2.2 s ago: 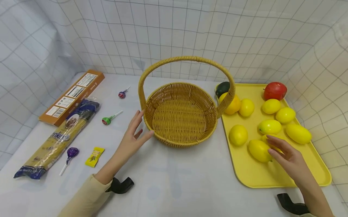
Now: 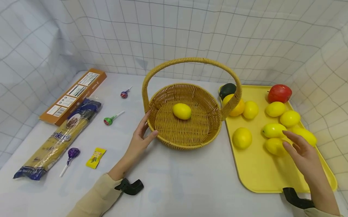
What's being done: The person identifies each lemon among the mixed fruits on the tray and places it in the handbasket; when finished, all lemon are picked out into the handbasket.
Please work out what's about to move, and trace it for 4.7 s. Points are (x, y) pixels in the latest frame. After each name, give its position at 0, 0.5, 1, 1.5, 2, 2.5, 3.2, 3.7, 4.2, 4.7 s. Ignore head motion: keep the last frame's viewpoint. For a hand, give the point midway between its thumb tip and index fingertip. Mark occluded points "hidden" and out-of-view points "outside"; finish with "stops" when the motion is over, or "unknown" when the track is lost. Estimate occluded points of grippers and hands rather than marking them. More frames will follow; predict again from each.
yellow lemon: (277, 146) (275, 145) (201, 133) (169, 134) (182, 119) stops
yellow lemon: (242, 138) (242, 138) (242, 138) (242, 138) (241, 138) (241, 138) (209, 128) (172, 134) (171, 130) (171, 130)
right hand: (274, 137) (266, 141) (194, 127) (162, 129) (209, 125) (236, 133) (202, 124) (165, 130) (204, 126) (275, 124)

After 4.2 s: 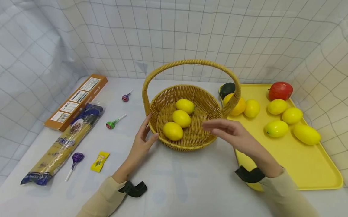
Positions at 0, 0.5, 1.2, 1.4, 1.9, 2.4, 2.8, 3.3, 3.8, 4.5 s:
yellow lemon with a green tip: (276, 128) (276, 128) (257, 133) (250, 134) (202, 134) (171, 137) (168, 131) stops
long yellow lemon: (307, 134) (307, 134) (307, 134) (307, 134) (307, 134) (307, 134) (307, 134) (307, 134) (263, 134) (194, 134)
right hand: (204, 126) (276, 121) (253, 128) (248, 130) (202, 128) (177, 132) (217, 127) (307, 125) unknown

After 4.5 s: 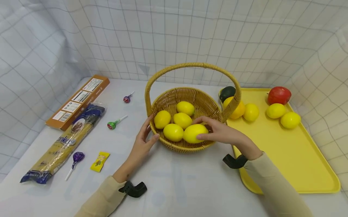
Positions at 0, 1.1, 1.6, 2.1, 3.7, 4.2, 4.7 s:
long yellow lemon: (196, 134) (187, 126) stops
yellow lemon: (290, 120) (290, 120) (288, 119) hidden (193, 140) stops
yellow lemon: (251, 112) (251, 112) (251, 112) (251, 112) (251, 112) (250, 112) (256, 117)
right hand: (189, 131) (261, 122) (282, 112) unknown

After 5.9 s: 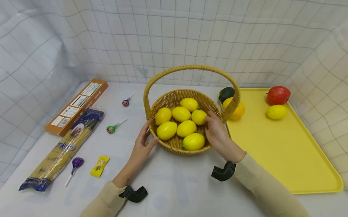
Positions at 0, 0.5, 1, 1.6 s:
right hand: (202, 114) (235, 122) (274, 103) unknown

